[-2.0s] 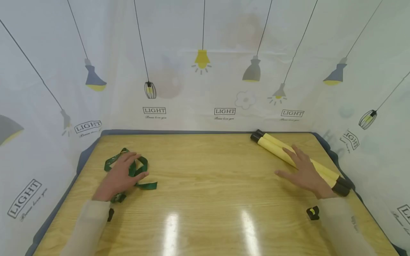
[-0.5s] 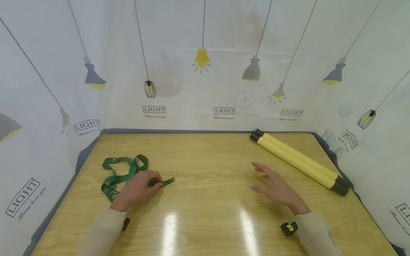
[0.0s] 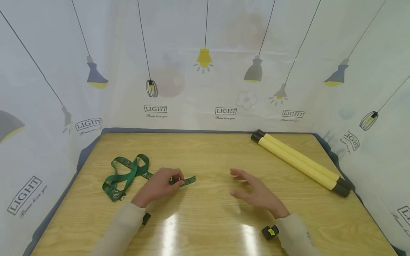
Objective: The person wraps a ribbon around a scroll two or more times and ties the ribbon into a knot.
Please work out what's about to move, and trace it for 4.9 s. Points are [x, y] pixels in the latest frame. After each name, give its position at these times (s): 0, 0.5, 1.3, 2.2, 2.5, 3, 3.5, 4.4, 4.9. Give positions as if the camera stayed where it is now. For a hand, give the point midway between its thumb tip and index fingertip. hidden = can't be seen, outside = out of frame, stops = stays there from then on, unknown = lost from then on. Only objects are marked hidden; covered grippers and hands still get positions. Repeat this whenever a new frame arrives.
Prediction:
green patterned ribbon: [130, 175] [133, 175] [139, 175] [183, 179] [183, 177] [186, 174] [186, 177] [189, 177] [190, 178]
left hand: [186, 180] [206, 186] [210, 194] [177, 183] [167, 182] [160, 177] stops
right hand: [230, 178] [216, 182] [222, 188] [247, 172] [258, 168] [277, 167] [283, 172] [288, 159] [282, 150]

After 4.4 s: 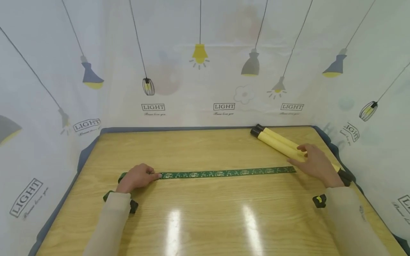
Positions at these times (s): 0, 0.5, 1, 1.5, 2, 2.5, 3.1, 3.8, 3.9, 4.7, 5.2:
yellow scroll with dark end caps: [299, 154] [299, 154] [299, 154] [300, 154] [301, 148] [284, 153] [250, 164] [219, 175] [218, 176] [215, 181] [215, 181]
right hand: [288, 153] [281, 145] [280, 144] [280, 147] [285, 146] [274, 147] [241, 155] [212, 166] [210, 167] [207, 172] [213, 166]

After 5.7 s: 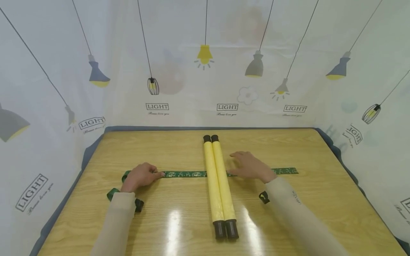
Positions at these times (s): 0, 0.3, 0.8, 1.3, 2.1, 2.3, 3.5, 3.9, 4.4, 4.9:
green patterned ribbon: [192, 174] [192, 174] [192, 174] [193, 174] [196, 175] [196, 175] [201, 176] stops
left hand: [162, 174] [162, 174] [162, 175] [162, 175] [161, 176] [160, 176] [135, 177] [119, 173] [97, 172] [92, 171]
right hand: [228, 161] [240, 165] [247, 170] [249, 175] [263, 166] [266, 165] [303, 150] [320, 150] [331, 155] [329, 160]

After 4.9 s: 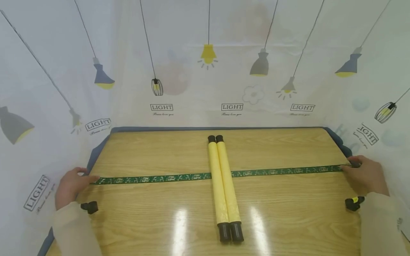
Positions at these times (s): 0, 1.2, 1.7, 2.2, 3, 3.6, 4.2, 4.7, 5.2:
green patterned ribbon: [208, 176] [208, 176] [208, 176] [208, 175] [208, 176] [208, 174] [209, 173] [208, 167] [222, 152]
left hand: [98, 172] [167, 174] [173, 177] [176, 165] [181, 157] [184, 152] [195, 153] [210, 145] [222, 150]
right hand: [338, 160] [286, 170] [279, 171] [272, 159] [260, 154] [252, 151] [247, 148] [233, 147] [221, 156]

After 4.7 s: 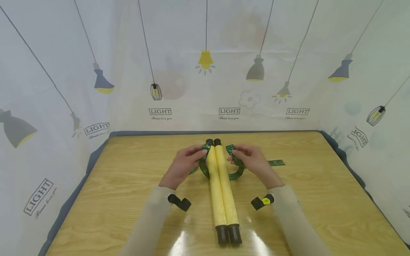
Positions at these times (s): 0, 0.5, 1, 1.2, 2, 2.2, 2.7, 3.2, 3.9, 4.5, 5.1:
green patterned ribbon: [206, 169] [219, 154] [219, 158] [218, 162] [219, 161] [219, 164] [218, 164] [217, 164] [217, 162] [218, 156] [218, 165]
left hand: [207, 148] [220, 152] [222, 158] [222, 160] [221, 160] [221, 163] [215, 158] [216, 159] [206, 158] [180, 158] [157, 158]
right hand: [230, 149] [219, 158] [218, 160] [219, 159] [223, 156] [222, 158] [222, 159] [217, 169] [233, 161] [260, 151] [278, 152]

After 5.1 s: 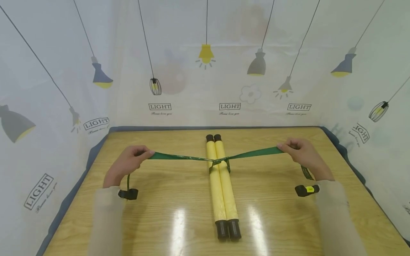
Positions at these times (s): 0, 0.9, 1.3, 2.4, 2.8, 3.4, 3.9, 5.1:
left hand: [157, 154] [144, 164] [144, 167] [128, 170] [126, 167] [168, 166] [186, 161] [210, 159]
right hand: [278, 148] [286, 159] [287, 164] [305, 156] [310, 152] [295, 163] [292, 168] [282, 155]

